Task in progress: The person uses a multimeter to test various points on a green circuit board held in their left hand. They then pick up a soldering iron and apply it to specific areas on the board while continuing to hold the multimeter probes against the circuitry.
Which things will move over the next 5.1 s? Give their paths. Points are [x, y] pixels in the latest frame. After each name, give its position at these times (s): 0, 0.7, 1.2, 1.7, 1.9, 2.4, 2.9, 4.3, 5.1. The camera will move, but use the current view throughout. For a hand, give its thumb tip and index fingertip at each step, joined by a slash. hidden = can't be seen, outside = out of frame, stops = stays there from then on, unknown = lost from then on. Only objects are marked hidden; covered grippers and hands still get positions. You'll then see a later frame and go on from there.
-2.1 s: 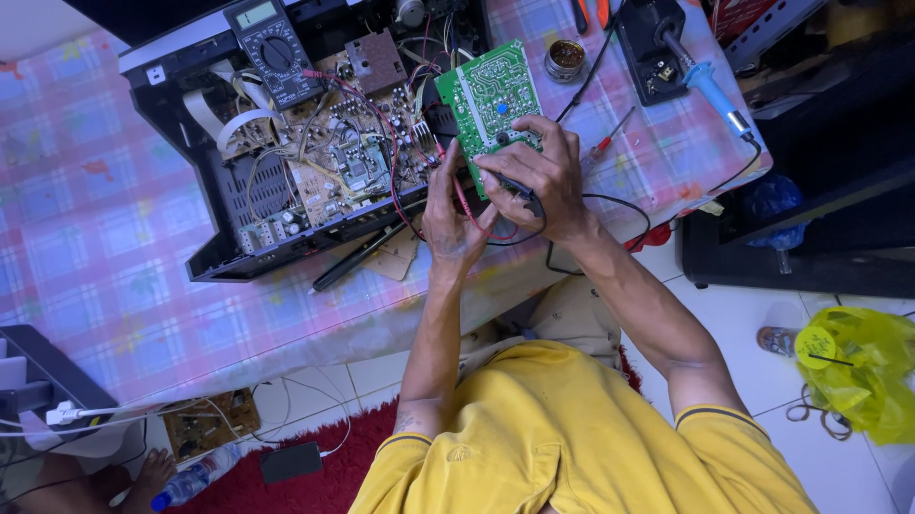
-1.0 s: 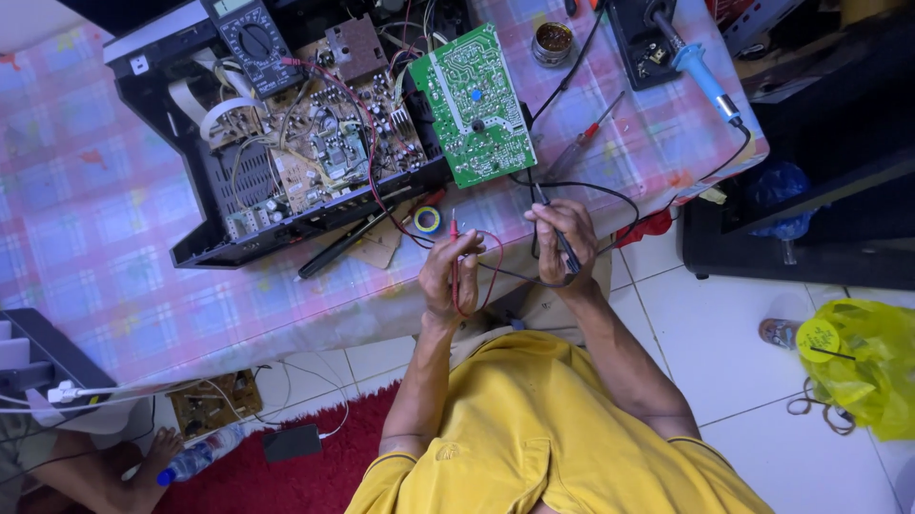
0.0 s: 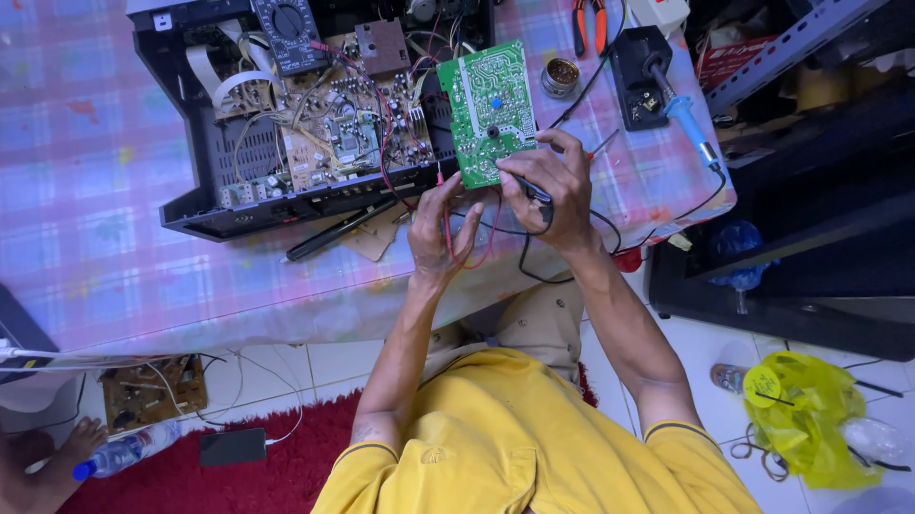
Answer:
red multimeter probe: [443, 203] [442, 164] [444, 167] [441, 169] [437, 165] [460, 181] [458, 188] [449, 172] [452, 171]
black multimeter probe: [526, 186] [482, 176] [471, 194] [470, 206] [494, 215] [554, 205] [503, 178] [543, 187] [547, 182]
left hand: [478, 205]/[458, 176] [479, 184]/[452, 131] [469, 175]/[455, 134] [470, 177]/[453, 138] [483, 181]/[450, 134] [488, 185]/[485, 162] [483, 197]/[478, 168] [495, 186]/[465, 140] [495, 183]/[468, 143]
right hand: [499, 173]/[494, 166] [463, 189]/[462, 158] [457, 205]/[460, 177] [458, 206]/[449, 186] [470, 208]/[464, 205] [522, 203]/[530, 197] [472, 192]/[486, 166] [531, 174]/[529, 144] [523, 160]/[518, 146]

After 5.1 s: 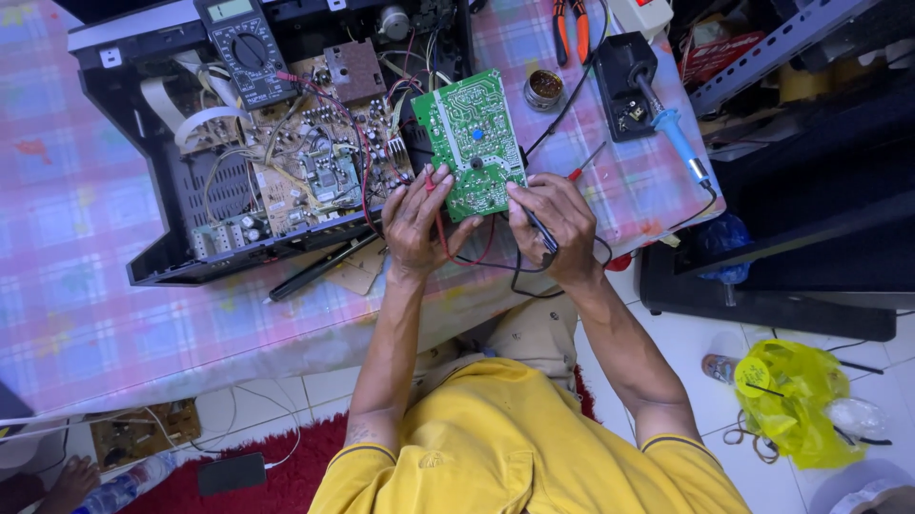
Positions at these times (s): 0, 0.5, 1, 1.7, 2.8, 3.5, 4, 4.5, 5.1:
black multimeter probe: [536, 223] [535, 221] [525, 224] [543, 213] [530, 201] [512, 165] [513, 167] [518, 183] [580, 200]
right hand: [510, 201]/[504, 186] [511, 199]/[503, 184] [505, 203]/[495, 187] [518, 192]/[511, 187] [507, 176]/[501, 173] [493, 165]/[478, 160] [496, 175]/[475, 161] [500, 199]/[487, 167] [559, 187]/[562, 178]

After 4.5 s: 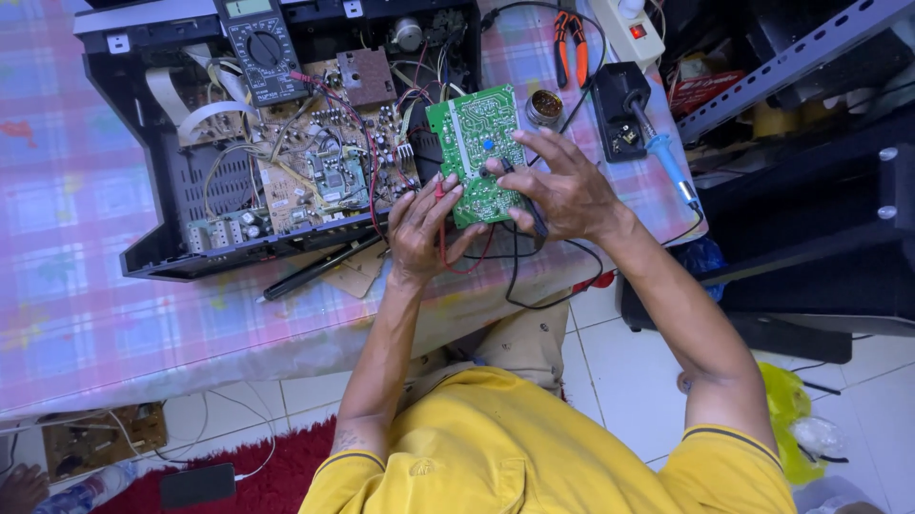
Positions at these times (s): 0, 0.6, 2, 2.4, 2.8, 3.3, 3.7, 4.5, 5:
red multimeter probe: [440, 218] [441, 220] [435, 247] stops
black multimeter probe: [525, 197] [582, 216] [511, 252] [511, 255] [510, 254] [508, 256] [506, 257] [513, 250] [515, 247]
left hand: [484, 224]/[460, 191] [486, 229]/[460, 195] [459, 241]/[458, 225] stops
right hand: [507, 211]/[496, 180] [563, 203]/[566, 195] [487, 234]/[483, 225] [485, 236]/[482, 228] [486, 234]/[483, 226] [484, 238]/[483, 231] [483, 237]/[482, 233] [486, 233]/[483, 227] [485, 230]/[483, 224]

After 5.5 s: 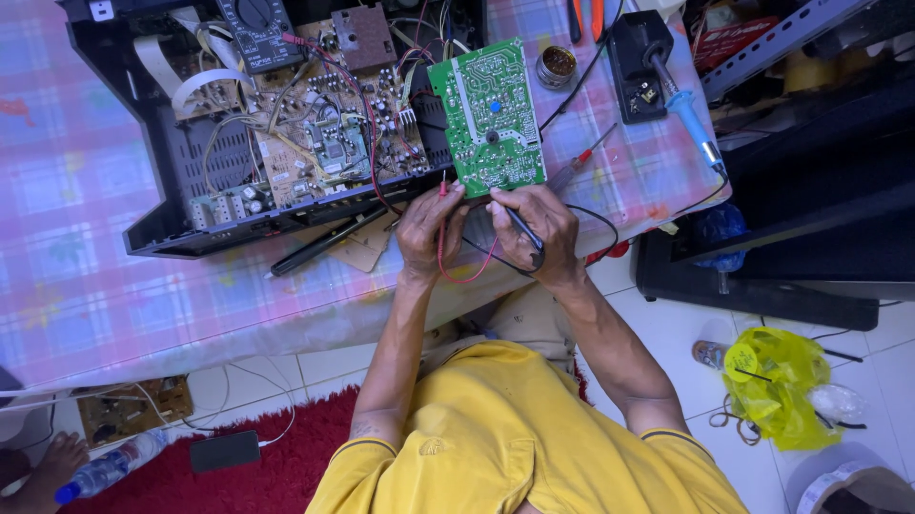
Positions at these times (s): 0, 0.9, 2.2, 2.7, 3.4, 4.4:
red multimeter probe: [442, 216] [444, 215] [444, 216] [448, 228] [479, 219] [448, 259]
black multimeter probe: [520, 223] [516, 225] [521, 222] [543, 257] [568, 277] [570, 233]
left hand: [466, 206]/[465, 190] [466, 207]/[465, 191] [467, 208]/[465, 191] [472, 214]/[470, 201] [477, 208]/[497, 193] [466, 266]/[469, 241]
right hand: [497, 202]/[493, 198] [494, 206]/[491, 199] [495, 203]/[493, 198] [519, 240]/[518, 233] [547, 259]/[546, 253] [550, 218]/[551, 200]

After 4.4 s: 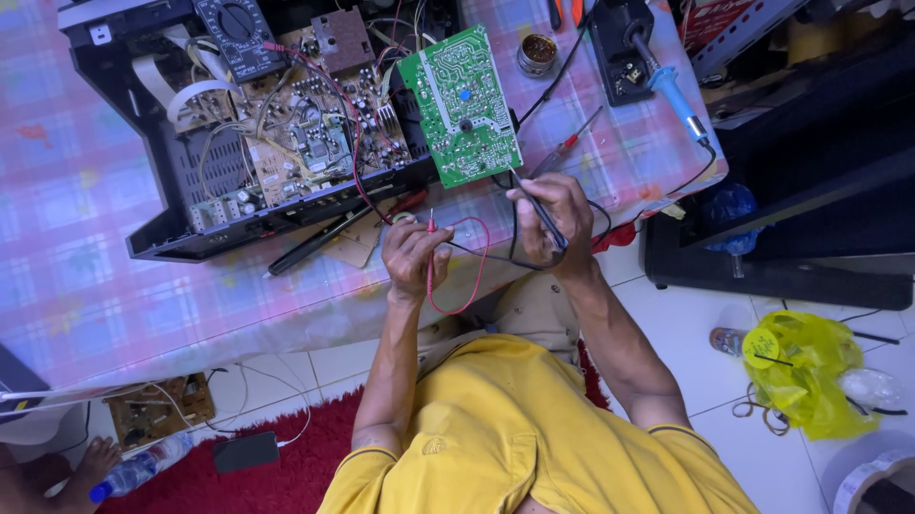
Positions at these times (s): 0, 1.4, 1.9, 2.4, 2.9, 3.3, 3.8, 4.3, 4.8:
red multimeter probe: [430, 250] [435, 228] stops
black multimeter probe: [542, 214] [531, 194] [531, 198] [531, 199] [531, 197] [526, 185] [525, 185] [518, 184] [512, 183]
left hand: [447, 255]/[451, 231] [473, 241]/[451, 202] stops
right hand: [521, 201]/[522, 184] [505, 182]/[498, 178] [504, 184]/[497, 180] [504, 186]/[496, 180] [505, 185]/[498, 178] [500, 171]/[494, 163] [498, 169]/[493, 162] [490, 169]/[485, 161] [487, 167]/[481, 163]

